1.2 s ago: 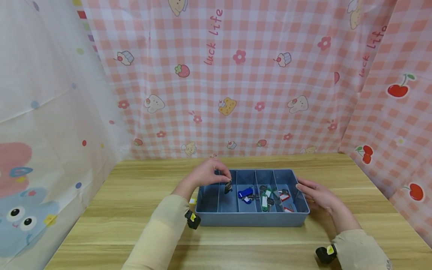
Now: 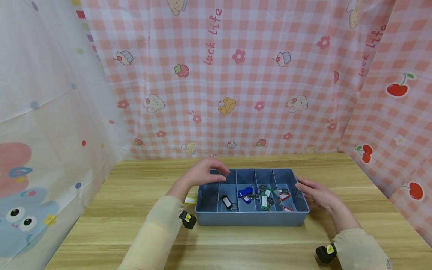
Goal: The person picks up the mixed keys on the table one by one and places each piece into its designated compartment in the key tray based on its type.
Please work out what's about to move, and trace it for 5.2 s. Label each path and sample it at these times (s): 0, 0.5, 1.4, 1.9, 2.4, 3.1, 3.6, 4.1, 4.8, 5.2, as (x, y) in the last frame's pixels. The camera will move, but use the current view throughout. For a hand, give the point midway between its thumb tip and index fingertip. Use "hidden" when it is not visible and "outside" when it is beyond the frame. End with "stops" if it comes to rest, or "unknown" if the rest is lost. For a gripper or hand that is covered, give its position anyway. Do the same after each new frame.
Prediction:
left hand: (227, 174) (221, 174) (203, 175) (196, 176) (189, 178) (186, 186) (186, 190) (185, 194) stops

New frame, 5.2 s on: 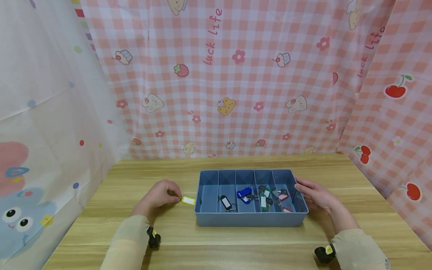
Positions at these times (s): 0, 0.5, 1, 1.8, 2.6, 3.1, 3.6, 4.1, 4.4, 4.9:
key with yellow tag: (188, 200) (187, 201) (187, 199) (184, 197) (182, 195) (184, 188) (190, 183) (198, 181) (202, 183) (207, 188)
left hand: (181, 196) (180, 194) (180, 191) (178, 188) (180, 186) (182, 178) (189, 172) (196, 171) (202, 173) (207, 178)

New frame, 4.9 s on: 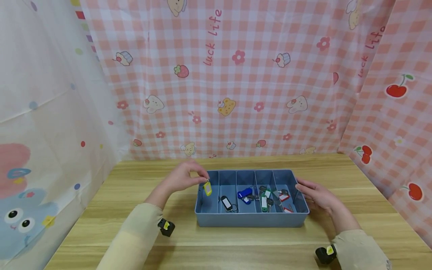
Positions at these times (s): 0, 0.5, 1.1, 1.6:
key with yellow tag: (207, 188) (208, 194) (209, 196) (211, 203)

